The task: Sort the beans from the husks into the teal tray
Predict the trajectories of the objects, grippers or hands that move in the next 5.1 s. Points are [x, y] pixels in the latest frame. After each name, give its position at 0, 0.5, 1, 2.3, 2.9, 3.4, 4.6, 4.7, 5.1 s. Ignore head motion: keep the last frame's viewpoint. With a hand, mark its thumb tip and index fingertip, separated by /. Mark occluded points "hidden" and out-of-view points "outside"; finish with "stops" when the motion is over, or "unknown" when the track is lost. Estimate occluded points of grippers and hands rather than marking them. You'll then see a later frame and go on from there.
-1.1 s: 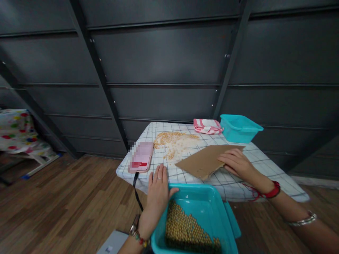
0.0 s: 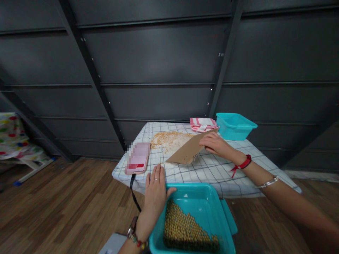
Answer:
brown cardboard sheet: [190, 149] [183, 148] [189, 146] [199, 151] [204, 155] [203, 156] [207, 160] stops
right hand: [204, 146]/[197, 146] [196, 143]/[190, 143] [202, 142]/[195, 142] [215, 147]/[208, 146] [220, 152]/[212, 152] [217, 155]/[209, 155] [226, 158]/[218, 157] stops

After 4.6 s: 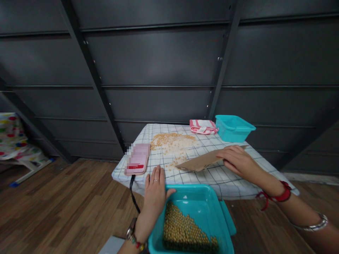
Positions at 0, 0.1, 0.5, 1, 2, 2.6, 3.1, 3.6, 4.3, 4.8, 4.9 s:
brown cardboard sheet: [206, 160] [206, 161] [206, 160] [207, 160] [212, 165] [211, 166] [211, 167] [209, 168] [211, 174] [216, 180] [217, 182]
right hand: [223, 159]/[215, 158] [224, 160]/[215, 159] [223, 160]/[215, 158] [225, 160]/[217, 159] [229, 165]/[222, 163] [226, 165]/[219, 164] [228, 165]/[220, 164] [224, 166]/[216, 166] [229, 173]/[220, 174] [237, 180]/[225, 181] [238, 182]/[226, 184]

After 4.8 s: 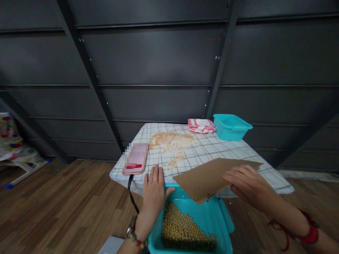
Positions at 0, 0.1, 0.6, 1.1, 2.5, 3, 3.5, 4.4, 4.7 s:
brown cardboard sheet: [213, 179] [214, 181] [219, 199] [206, 158] hidden [224, 181] [226, 169] [213, 161] [214, 172]
right hand: [234, 178]/[222, 180] [235, 181]/[223, 183] [248, 191]/[235, 189] [227, 162]/[214, 157] unknown

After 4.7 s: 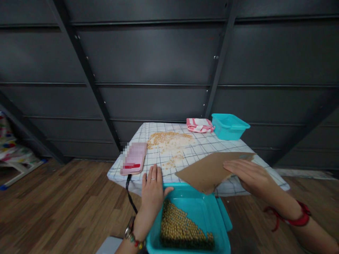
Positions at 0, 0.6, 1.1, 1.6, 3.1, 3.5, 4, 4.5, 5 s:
brown cardboard sheet: [213, 171] [217, 157] [194, 153] [203, 162] [209, 167] [204, 163] [210, 163] [211, 171] [209, 167]
right hand: [242, 170]/[224, 168] [243, 161]/[226, 156] [215, 154]/[203, 152] [227, 161]/[212, 159] [238, 168]/[219, 165] [230, 164]/[214, 162] [239, 166]/[221, 163] [240, 170]/[222, 167] [237, 168]/[219, 166]

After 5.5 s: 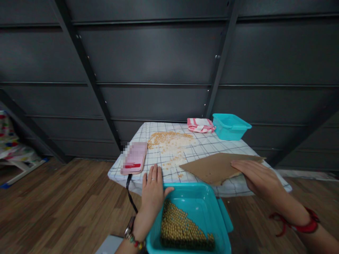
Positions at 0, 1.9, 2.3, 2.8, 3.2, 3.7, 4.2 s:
brown cardboard sheet: [218, 168] [227, 183] [219, 172] [217, 179] [217, 175] [217, 170] [210, 172]
right hand: [249, 171]/[230, 167] [260, 182]/[242, 179] [251, 175]/[231, 171] [250, 180]/[230, 178] unknown

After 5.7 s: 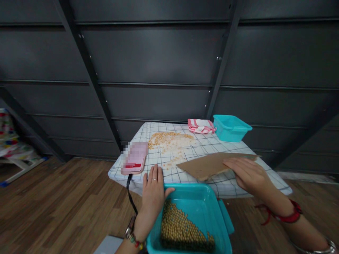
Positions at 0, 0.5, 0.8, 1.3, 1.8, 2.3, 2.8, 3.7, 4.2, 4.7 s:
brown cardboard sheet: [212, 165] [191, 155] [196, 161] [194, 159] [201, 167] [196, 162] [198, 161] [211, 167] [214, 177] [214, 175]
right hand: [241, 168]/[223, 164] [214, 156]/[200, 154] [219, 159]/[206, 159] [219, 159]/[204, 157] [227, 165]/[211, 164] [220, 161]/[206, 161] [224, 161]/[209, 160] [239, 168]/[219, 163] [245, 176]/[226, 174] [246, 175]/[225, 173]

